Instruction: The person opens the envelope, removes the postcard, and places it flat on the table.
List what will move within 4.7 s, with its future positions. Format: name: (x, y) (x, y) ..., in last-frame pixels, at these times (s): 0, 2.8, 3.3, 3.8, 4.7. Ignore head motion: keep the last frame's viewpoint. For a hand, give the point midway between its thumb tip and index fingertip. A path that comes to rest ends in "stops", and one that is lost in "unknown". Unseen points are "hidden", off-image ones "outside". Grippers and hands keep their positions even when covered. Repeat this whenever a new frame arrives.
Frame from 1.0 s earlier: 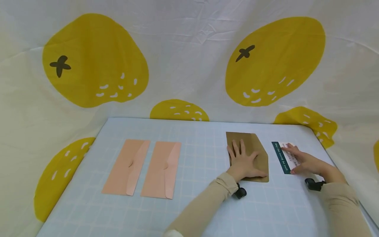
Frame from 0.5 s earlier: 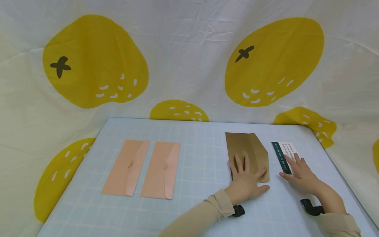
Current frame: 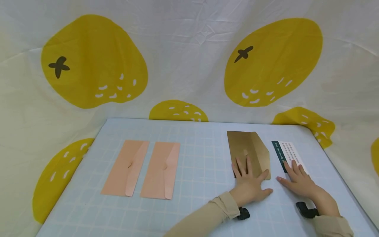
brown envelope: (249, 155) (259, 148) stops
white postcard with green stripe: (288, 157) (296, 149) (296, 149) (298, 151) (298, 151)
left hand: (273, 181) (282, 172) (282, 172) (280, 173) (172, 163)
right hand: (283, 171) (297, 155) (297, 154) (304, 148) (262, 135)

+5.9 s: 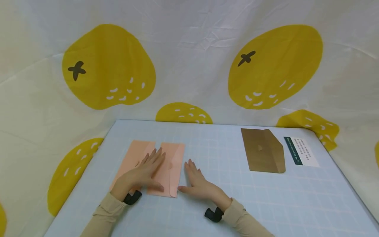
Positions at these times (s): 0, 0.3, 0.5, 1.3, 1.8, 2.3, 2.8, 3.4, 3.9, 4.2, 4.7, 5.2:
pink envelope: (166, 169) (166, 169) (166, 169) (166, 171) (168, 175) (172, 180) (176, 185) stops

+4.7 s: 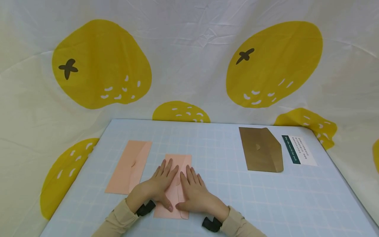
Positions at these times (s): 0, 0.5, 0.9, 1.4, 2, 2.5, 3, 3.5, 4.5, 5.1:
right hand: (177, 191) (178, 190) (178, 190) (178, 189) (178, 190) (178, 190) (178, 189) (179, 189) (196, 191) (193, 193)

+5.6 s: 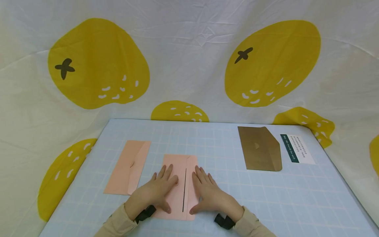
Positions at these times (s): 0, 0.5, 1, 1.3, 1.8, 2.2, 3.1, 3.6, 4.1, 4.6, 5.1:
left hand: (172, 201) (183, 190) (187, 188) (186, 188) (185, 188) (185, 187) (185, 186) stops

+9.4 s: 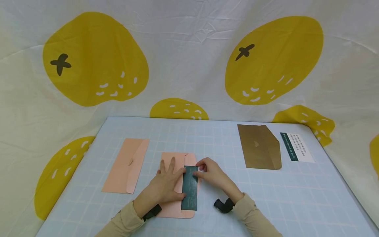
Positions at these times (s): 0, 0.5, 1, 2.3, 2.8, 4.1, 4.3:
dark green postcard: (188, 188) (189, 189) (189, 189) (195, 188) (203, 189) (224, 191) (227, 192)
right hand: (194, 172) (196, 172) (195, 182) (207, 185) (215, 186) (236, 189) (238, 189)

